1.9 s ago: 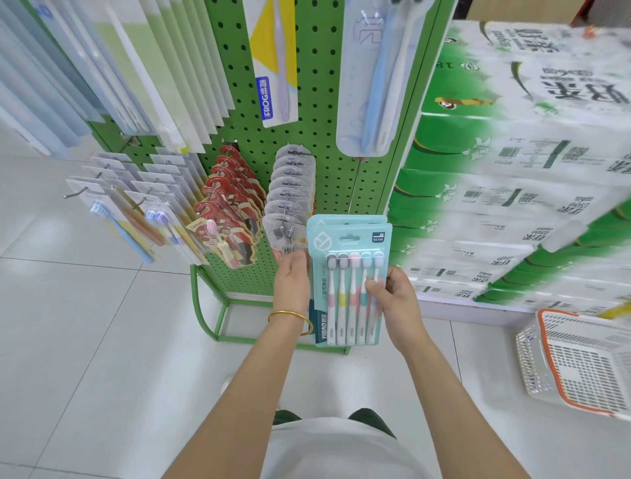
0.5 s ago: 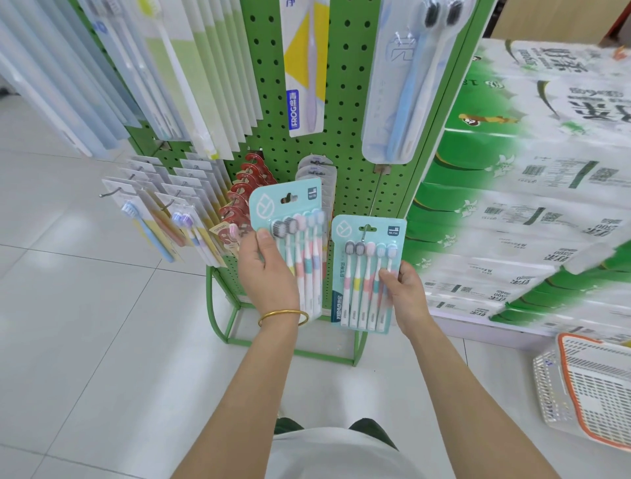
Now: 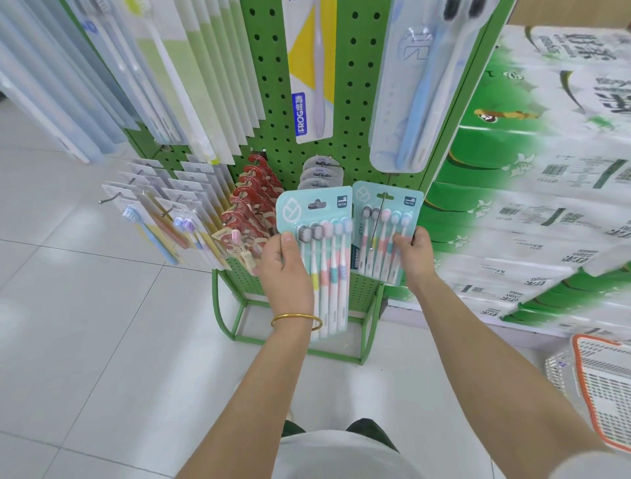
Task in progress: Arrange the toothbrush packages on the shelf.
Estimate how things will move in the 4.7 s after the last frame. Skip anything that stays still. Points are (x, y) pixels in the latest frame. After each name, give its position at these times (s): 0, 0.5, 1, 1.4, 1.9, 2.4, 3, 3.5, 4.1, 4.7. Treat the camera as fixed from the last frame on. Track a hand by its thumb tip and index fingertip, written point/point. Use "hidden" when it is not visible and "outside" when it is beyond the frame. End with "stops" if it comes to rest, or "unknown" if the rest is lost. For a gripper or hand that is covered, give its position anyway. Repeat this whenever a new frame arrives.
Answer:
teal five-toothbrush pack: (385, 234) (387, 224) (378, 199) stops
teal five-toothbrush pack: (318, 263) (327, 265) (447, 315) (513, 334) (530, 295) (521, 280) (486, 321) (481, 337) (465, 334) (383, 306)
left hand: (285, 233)/(299, 250) (287, 227)/(302, 247) (381, 239)/(388, 261) (484, 281)/(458, 232) (475, 355)/(483, 280) (444, 308)/(459, 278) (438, 227)/(423, 223) (418, 221)/(418, 229) (434, 223)/(429, 231) (345, 250)/(344, 246)
right hand: (398, 235)/(399, 231) (404, 240)/(416, 229) (461, 275)/(443, 282) (503, 288)/(501, 301) (540, 274)/(536, 272) (523, 274)/(518, 270) (473, 302)/(461, 296) (488, 300)/(428, 312) (425, 290)/(422, 282) (396, 288)/(395, 283)

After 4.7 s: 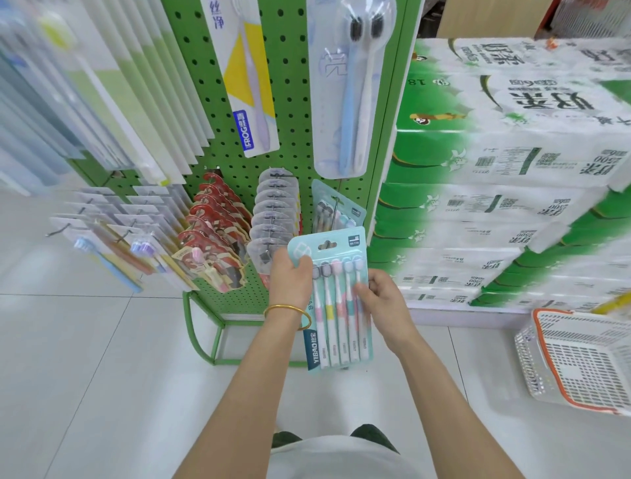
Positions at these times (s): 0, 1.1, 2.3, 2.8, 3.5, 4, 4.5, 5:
teal five-toothbrush pack: (333, 298) (334, 239) (260, 230) stops
red and white Colgate twin pack: (264, 258) (264, 258) (264, 258) (267, 276) (249, 310) (262, 276) (283, 259) (264, 271)
left hand: (303, 254)/(303, 250) (292, 267)/(285, 234) (239, 279)/(235, 258) (223, 273)/(228, 252) (228, 262)/(238, 267) (259, 296)/(241, 244) (260, 324)/(260, 251) (229, 321)/(264, 290)
right hand: (357, 284)/(355, 279) (361, 243)/(360, 238) (288, 257)/(297, 245) (286, 260)/(281, 260) (271, 271)/(269, 272) (293, 240)/(287, 247) (322, 236)/(315, 239) (286, 247)/(290, 237)

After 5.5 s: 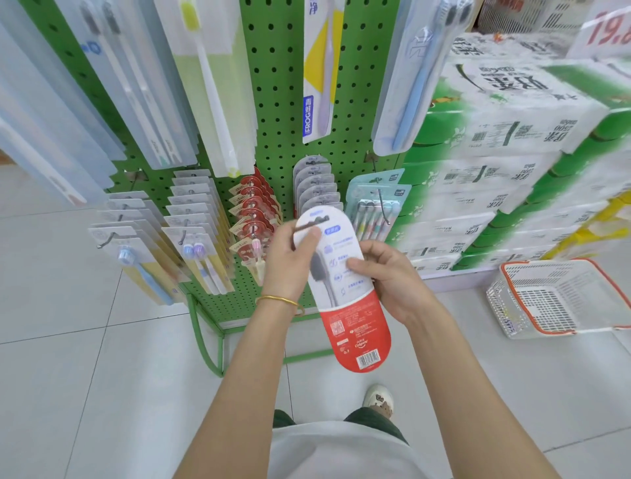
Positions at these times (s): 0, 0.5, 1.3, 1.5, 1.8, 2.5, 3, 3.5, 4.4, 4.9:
red and white Colgate twin pack: (342, 289) (329, 284) (335, 267) (331, 251) (329, 241) (328, 238) stops
red and white Colgate twin pack: hidden hidden hidden hidden (326, 215) (323, 216) (309, 224) (296, 259) (351, 240) (369, 227)
left hand: (321, 230)/(322, 227) (304, 224)/(312, 220) (294, 226)/(296, 210) (295, 217)/(302, 201) (313, 209)/(313, 203) (309, 208)/(307, 212) (286, 228)/(283, 231) (261, 209)/(265, 210) (359, 263)/(336, 208) (353, 291)/(349, 222)
right hand: (343, 263)/(347, 252) (335, 261)/(308, 263) (315, 270)/(353, 249) (308, 260)/(353, 243) (308, 255)/(349, 238) (331, 262)/(360, 241) (336, 267)/(361, 241) (316, 241)/(312, 232) (364, 213)/(360, 216) (396, 192)/(366, 204)

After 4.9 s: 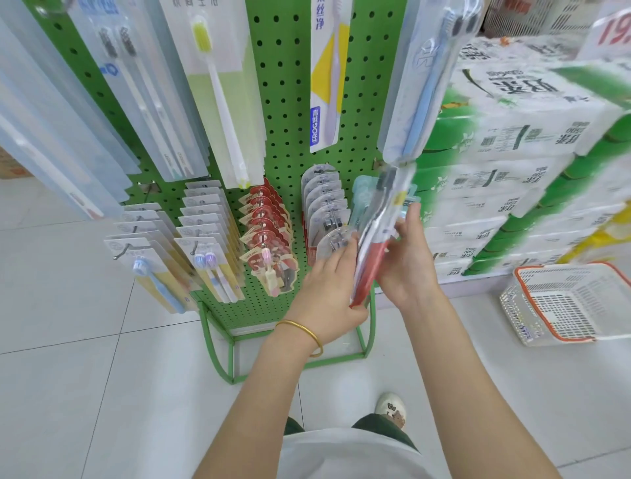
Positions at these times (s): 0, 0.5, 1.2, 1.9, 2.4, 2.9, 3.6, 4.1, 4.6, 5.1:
red and white Colgate twin pack: (379, 235) (354, 252) (350, 292) (341, 279) (338, 258) (336, 259) (337, 260) (333, 258) (333, 255) (333, 253)
red and white Colgate twin pack: hidden hidden hidden hidden hidden hidden (324, 219) (291, 237) (288, 258) (326, 254)
left hand: (363, 300)/(358, 231) (351, 261)/(345, 255) (321, 236)/(325, 222) (306, 237)/(312, 219) (307, 210)/(315, 199) (326, 204)/(325, 203) (300, 220)/(297, 218) (278, 221)/(278, 222) (240, 195)/(245, 190) (330, 223)/(294, 189)
right hand: (405, 200)/(375, 212) (366, 244)/(368, 229) (355, 279)/(329, 265) (319, 280)/(357, 260) (313, 264)/(356, 248) (323, 268)/(365, 244) (339, 271)/(368, 238) (340, 252)/(351, 226) (307, 244)/(298, 250) (337, 231)/(330, 240)

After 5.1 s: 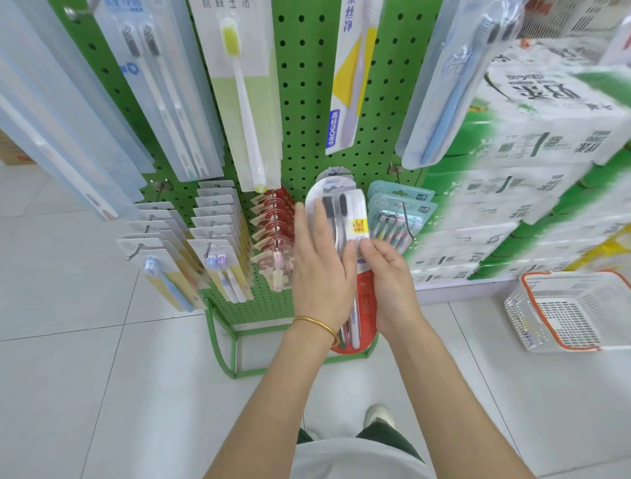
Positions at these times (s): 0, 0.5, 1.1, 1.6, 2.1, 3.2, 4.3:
red and white Colgate twin pack: (344, 265) (408, 253) (427, 269) (400, 309) (377, 326) (355, 269) (349, 260)
left hand: (350, 234)/(313, 197) (430, 326)/(409, 245) (416, 323)/(424, 305) (374, 231)/(371, 226) (354, 249)/(365, 247) (322, 247)/(330, 238) (338, 201)/(337, 202)
right hand: (355, 240)/(348, 249) (420, 231)/(413, 232) (433, 261)/(433, 258) (411, 294)/(405, 283) (392, 303)/(351, 287) (332, 273)/(373, 253) (353, 269)/(384, 236)

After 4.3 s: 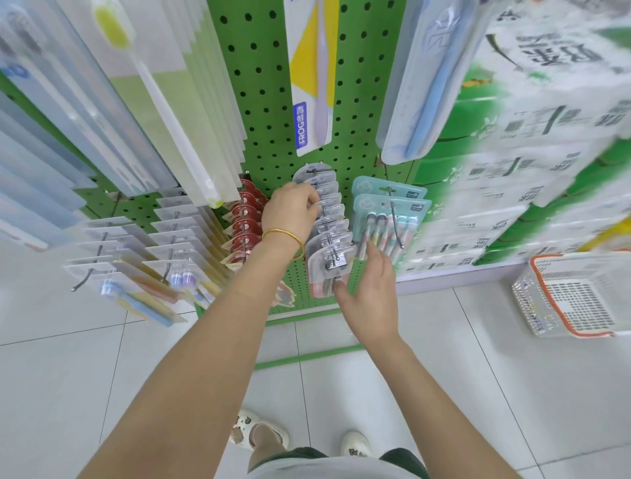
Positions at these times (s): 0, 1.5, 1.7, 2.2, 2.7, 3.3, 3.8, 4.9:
red and white Colgate twin pack: hidden (333, 327) (353, 338) (384, 315) (395, 290) (370, 327) (366, 360) (338, 285)
left hand: (316, 203)/(316, 203) (275, 268)/(282, 268) (286, 256)/(294, 253) (412, 319)/(369, 252) (394, 375)/(375, 285) (367, 299)/(363, 290) (334, 279)/(338, 273) (292, 267)/(300, 252)
right hand: (335, 280)/(369, 240) (345, 289)/(333, 288) (353, 300)/(354, 319) (393, 273)/(386, 273) (414, 251)/(375, 255) (378, 304)/(375, 293) (386, 343)/(330, 324) (307, 293)/(360, 265)

